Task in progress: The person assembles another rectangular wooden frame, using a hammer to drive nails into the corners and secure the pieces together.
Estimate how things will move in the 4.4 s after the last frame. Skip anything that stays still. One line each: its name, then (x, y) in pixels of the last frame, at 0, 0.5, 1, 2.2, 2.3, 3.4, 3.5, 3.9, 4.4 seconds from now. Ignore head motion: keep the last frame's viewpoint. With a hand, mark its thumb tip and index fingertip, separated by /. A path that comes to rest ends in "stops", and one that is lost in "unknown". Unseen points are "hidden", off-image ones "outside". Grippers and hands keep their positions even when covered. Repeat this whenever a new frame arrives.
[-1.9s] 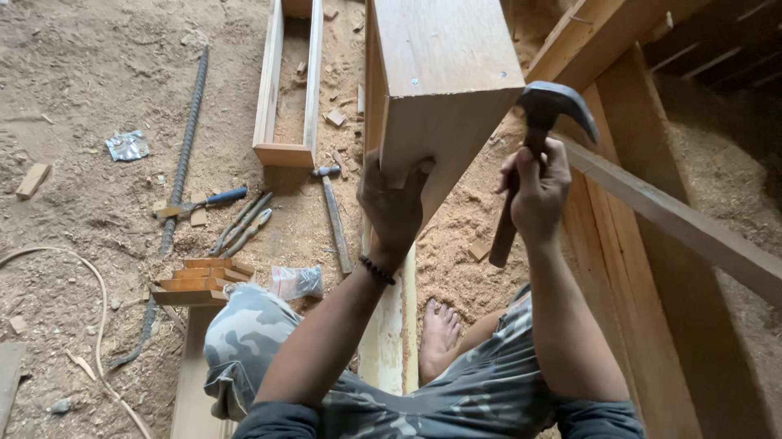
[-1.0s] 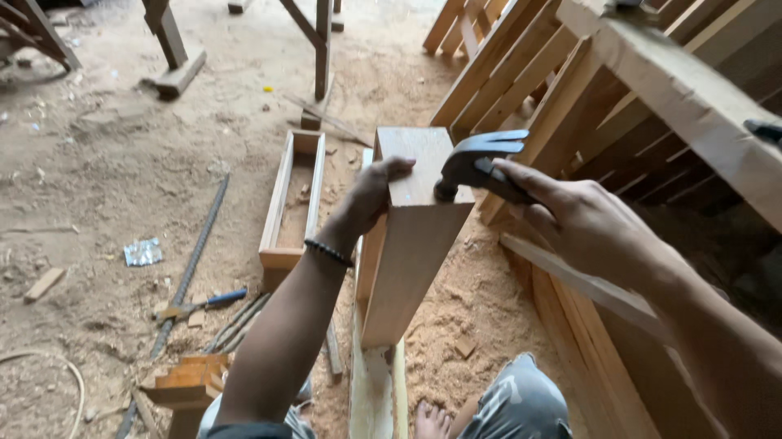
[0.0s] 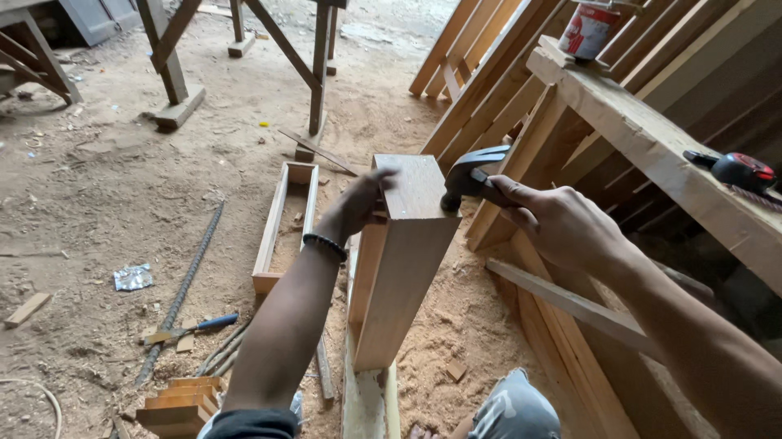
claw hammer: (489, 188) (531, 118) (452, 199) (466, 140) (463, 134) (487, 166) (474, 216) (458, 316) (440, 331)
rectangular wooden frame: (397, 254) (399, 256) (395, 261) (398, 255) (398, 254) (398, 252) (399, 250) (411, 245) (401, 246)
left hand: (403, 179)/(404, 193) (406, 188)/(409, 197) (409, 185)/(407, 195) (411, 186)/(407, 196) (412, 185)/(409, 195) (408, 184)/(404, 194) (407, 181)/(405, 193) (415, 183)/(409, 192) (423, 195)/(422, 187)
right hand: (508, 219)/(496, 187) (530, 154)/(520, 117) (464, 233)/(451, 197) (474, 169)/(466, 141) (472, 159)/(465, 133) (478, 187)/(485, 161) (465, 234)/(465, 214) (440, 271)/(441, 269) (417, 294)/(405, 335)

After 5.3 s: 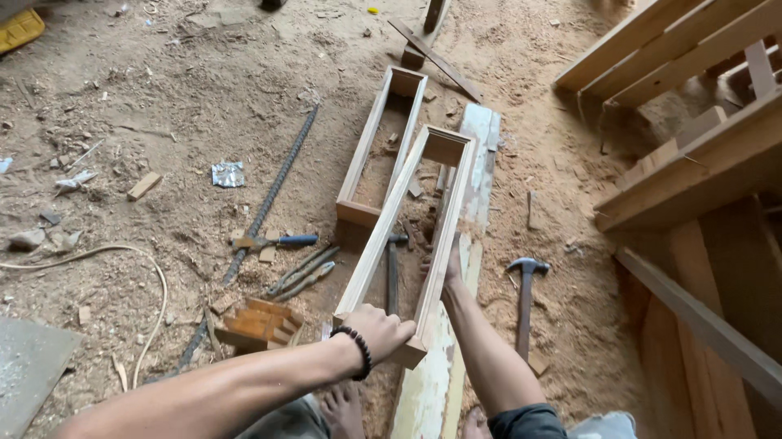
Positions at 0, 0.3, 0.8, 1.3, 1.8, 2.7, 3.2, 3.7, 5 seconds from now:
rectangular wooden frame: (409, 232) (387, 128) (377, 113) (379, 106) (385, 113) (391, 137) stops
left hand: (396, 335)/(403, 337) (384, 242)/(388, 240) (384, 214)/(392, 211) (357, 204)/(320, 197) (388, 195)/(384, 207) (441, 247)/(428, 243) (506, 330)/(473, 290) (508, 327)/(489, 310) (464, 315)/(459, 289)
right hand: (453, 235)/(428, 247) (406, 165)/(414, 170) (394, 171)/(399, 163) (384, 196)/(400, 184) (386, 197)/(395, 183) (445, 254)/(456, 234) (478, 327)/(486, 317) (469, 320)/(480, 315) (472, 325)/(494, 322)

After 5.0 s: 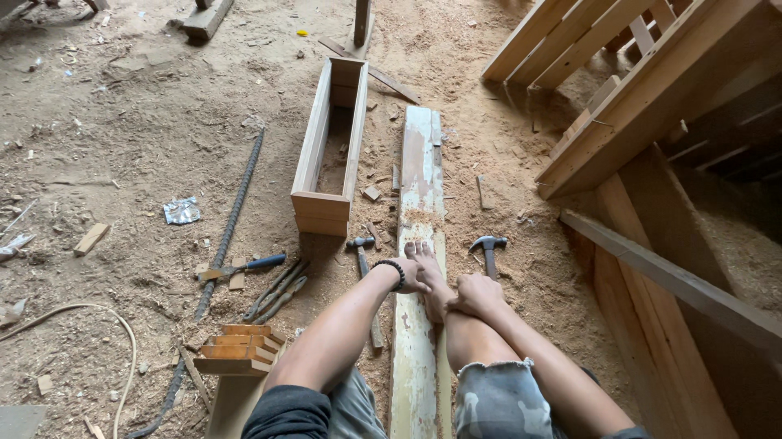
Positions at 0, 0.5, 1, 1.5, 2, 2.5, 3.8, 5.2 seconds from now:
L-shaped wooden frame half: (232, 405) (232, 405) (232, 405) (232, 405) (232, 405) (232, 431) (279, 426) (331, 380)
L-shaped wooden frame half: hidden hidden hidden hidden hidden (257, 401) (297, 400) (347, 356)
left hand: (435, 299)/(427, 277) (426, 294)/(417, 269) (411, 264)/(416, 254) (408, 246)/(408, 238) (298, 312)/(290, 303) (237, 368)/(253, 339) (278, 383)/(276, 352) (358, 283)/(374, 271)
right hand: (444, 307)/(464, 300) (457, 299)/(461, 287) (421, 277)/(407, 267) (425, 254)/(422, 240) (355, 290)/(353, 280) (316, 366)/(314, 359) outside/(311, 388) (352, 344)/(342, 329)

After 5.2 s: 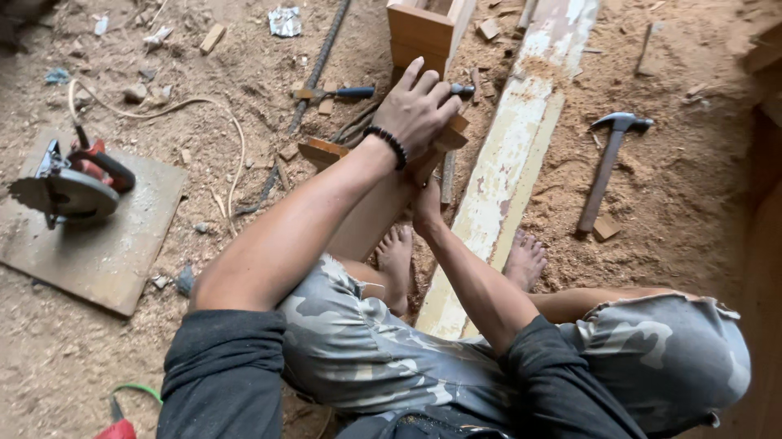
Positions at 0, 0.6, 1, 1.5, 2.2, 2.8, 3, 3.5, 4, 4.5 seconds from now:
L-shaped wooden frame half: (385, 201) (524, 177) (507, 210) (507, 199) (516, 187) (587, 157) (609, 152) (621, 156) (600, 163) (578, 172)
L-shaped wooden frame half: (409, 189) (510, 153) (496, 175) (490, 173) (486, 183) (506, 170) (514, 168) (481, 124) (509, 164) (506, 171)
left hand: (436, 113)/(459, 103) (515, 187)/(508, 125) (527, 188)/(490, 150) (515, 182)/(501, 150) (526, 141)/(510, 129) (511, 204)/(492, 157) (526, 198)/(502, 155) (485, 192)/(540, 182) (487, 230)/(494, 233) (493, 205)/(511, 184)
right hand: (420, 184)/(414, 168) (580, 111)/(580, 120) (532, 149)/(534, 155) (531, 145)/(533, 156) (522, 164)/(523, 163) (595, 137)/(590, 157) (626, 130)/(622, 143) (669, 121)/(677, 123) (636, 126)/(647, 127) (616, 134)/(627, 136)

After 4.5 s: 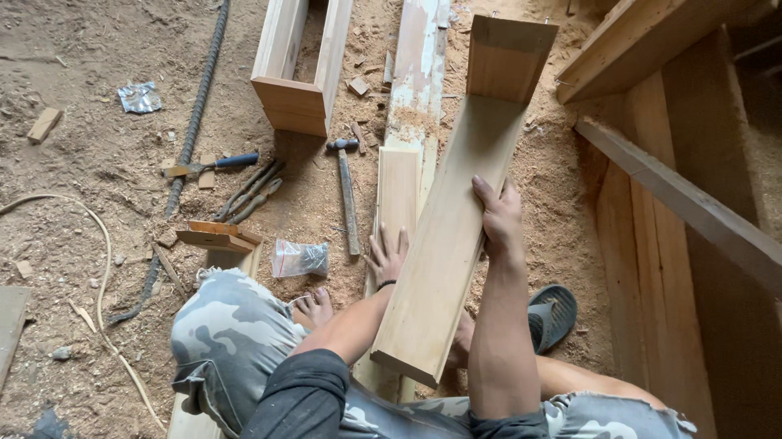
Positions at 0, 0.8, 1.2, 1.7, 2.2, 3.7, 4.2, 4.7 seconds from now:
L-shaped wooden frame half: (455, 226) (425, 201) (428, 239) (414, 254) (409, 249) (394, 293) (398, 301) (404, 308)
L-shaped wooden frame half: (396, 232) (370, 288) (370, 288) (370, 288) (329, 244) (373, 267) (377, 261) (390, 264)
left hand: (398, 251)/(408, 230) (448, 213)/(426, 178) (427, 229)/(425, 232) (415, 223)/(404, 234) (368, 191)/(377, 214) (391, 288)/(369, 266) (397, 256)/(387, 270) (398, 265)/(377, 264)
right hand: (478, 180)/(487, 179) (461, 183)/(446, 192) (429, 195)/(437, 188) (425, 203)/(435, 203) (426, 188)/(447, 190) (418, 262)/(434, 256) (403, 243)/(425, 246) (408, 255)/(431, 261)

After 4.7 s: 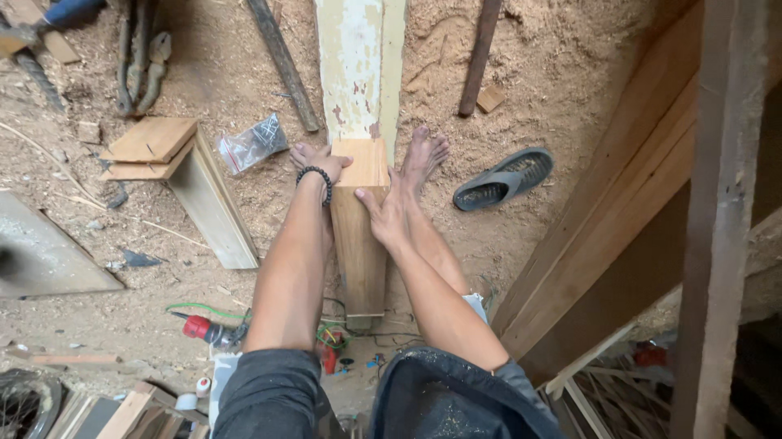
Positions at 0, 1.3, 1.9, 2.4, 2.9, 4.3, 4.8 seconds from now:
claw hammer: (483, 43) (483, 43) (483, 43) (484, 13) (479, 103) (400, 130) (349, 76)
L-shaped wooden frame half: (360, 232) (362, 225) (363, 223) (365, 227) (364, 225) (371, 224) (376, 224)
L-shaped wooden frame half: (335, 226) (356, 143) (357, 140) (359, 143) (359, 139) (353, 142) (353, 142)
left hand: (354, 161)/(333, 145) (349, 156)/(332, 139) (350, 159)/(328, 139) (359, 154)/(292, 135) (352, 156)/(332, 142) (370, 160)/(349, 141) (369, 161)/(350, 146)
right hand: (357, 192)/(389, 169) (371, 158)/(381, 142) (375, 159)/(384, 146) (468, 65)/(508, 39) (444, 146)/(446, 156) (406, 167)/(414, 160) (380, 109)/(383, 80)

